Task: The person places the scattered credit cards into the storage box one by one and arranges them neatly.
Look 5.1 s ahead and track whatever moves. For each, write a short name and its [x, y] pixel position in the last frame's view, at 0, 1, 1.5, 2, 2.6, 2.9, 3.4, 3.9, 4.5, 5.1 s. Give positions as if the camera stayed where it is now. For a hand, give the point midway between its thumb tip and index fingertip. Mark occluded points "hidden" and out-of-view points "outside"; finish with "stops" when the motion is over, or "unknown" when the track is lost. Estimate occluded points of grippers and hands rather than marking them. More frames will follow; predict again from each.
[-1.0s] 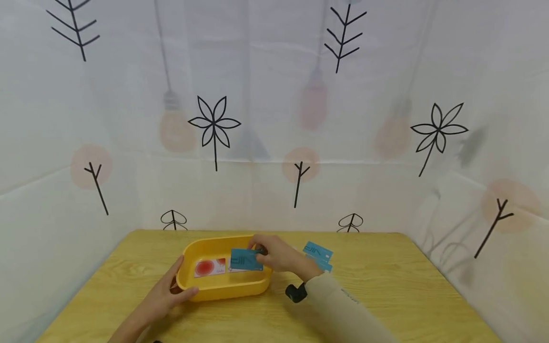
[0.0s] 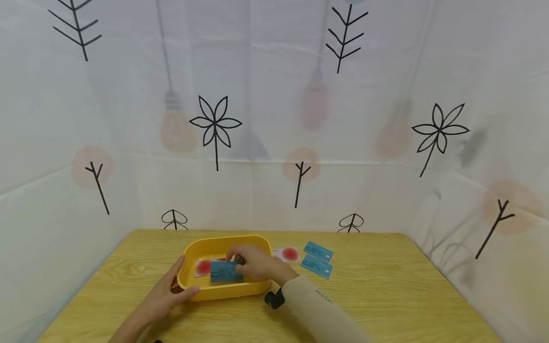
blue credit card: [226, 272] [219, 275] [216, 277] [211, 279] stops
right hand: [238, 266] [230, 271] [227, 273] [223, 277] [221, 279] [221, 279] [221, 278] [221, 277] [232, 270] [258, 263]

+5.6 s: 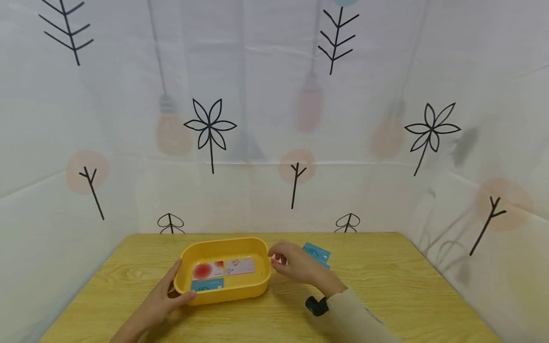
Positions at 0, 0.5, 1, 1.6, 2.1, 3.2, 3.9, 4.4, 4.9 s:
right hand: [277, 263] [299, 260] [312, 262] [322, 265] [324, 268] [330, 272] [331, 273] [330, 270] [328, 265]

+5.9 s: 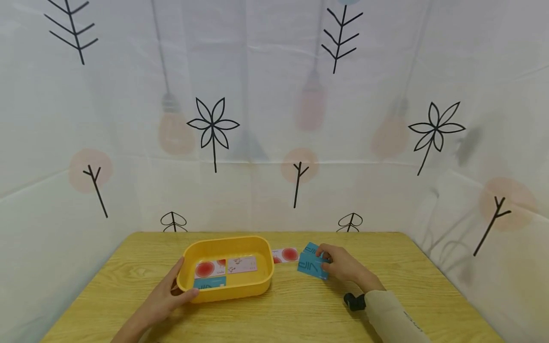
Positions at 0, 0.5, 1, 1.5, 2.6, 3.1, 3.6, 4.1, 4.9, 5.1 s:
blue credit card: [313, 266] [313, 266] [311, 262] [305, 255] [275, 246] [260, 250] [250, 256] [244, 262] [243, 272] [243, 270]
right hand: [327, 262] [326, 261] [324, 258] [319, 252] [288, 242] [272, 246] [261, 251] [254, 257] [252, 266] [253, 266]

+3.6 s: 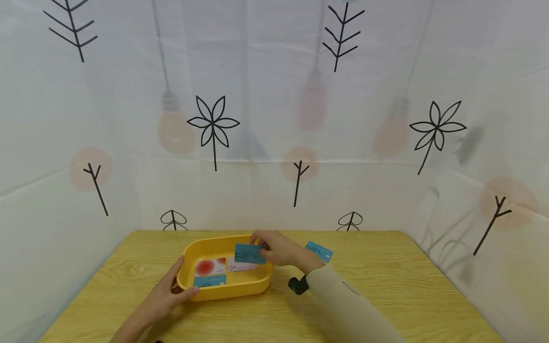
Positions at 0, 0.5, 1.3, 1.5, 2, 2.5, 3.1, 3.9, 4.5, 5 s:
blue credit card: [250, 254] [244, 261] [243, 271] [243, 269] [244, 268] [244, 271] [244, 274] stops
right hand: [262, 250] [254, 256] [253, 265] [253, 264] [252, 264] [252, 266] [252, 271] [252, 273] [251, 271] [257, 257]

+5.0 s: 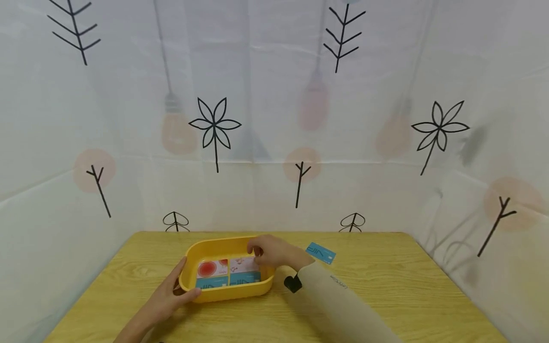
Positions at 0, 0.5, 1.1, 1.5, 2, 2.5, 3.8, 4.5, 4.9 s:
right hand: [258, 259] [278, 248] [294, 250] [294, 254] [292, 255] [294, 258] stops

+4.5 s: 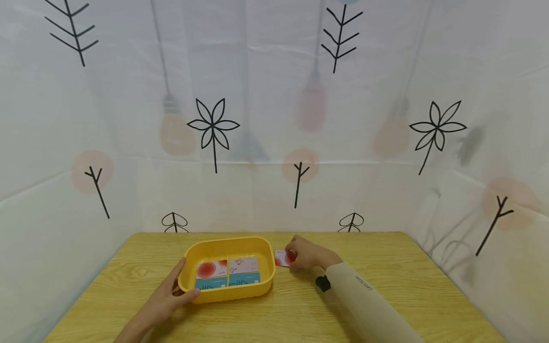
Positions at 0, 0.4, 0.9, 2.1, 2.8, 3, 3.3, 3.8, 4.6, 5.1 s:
white and red credit card: [287, 258] [286, 258] [288, 254] [277, 236] [255, 243] [249, 244] [242, 246] [230, 249] [222, 257] [218, 265]
right hand: [295, 262] [294, 261] [296, 257] [284, 239] [262, 246] [256, 247] [249, 249] [237, 253] [230, 262] [226, 271]

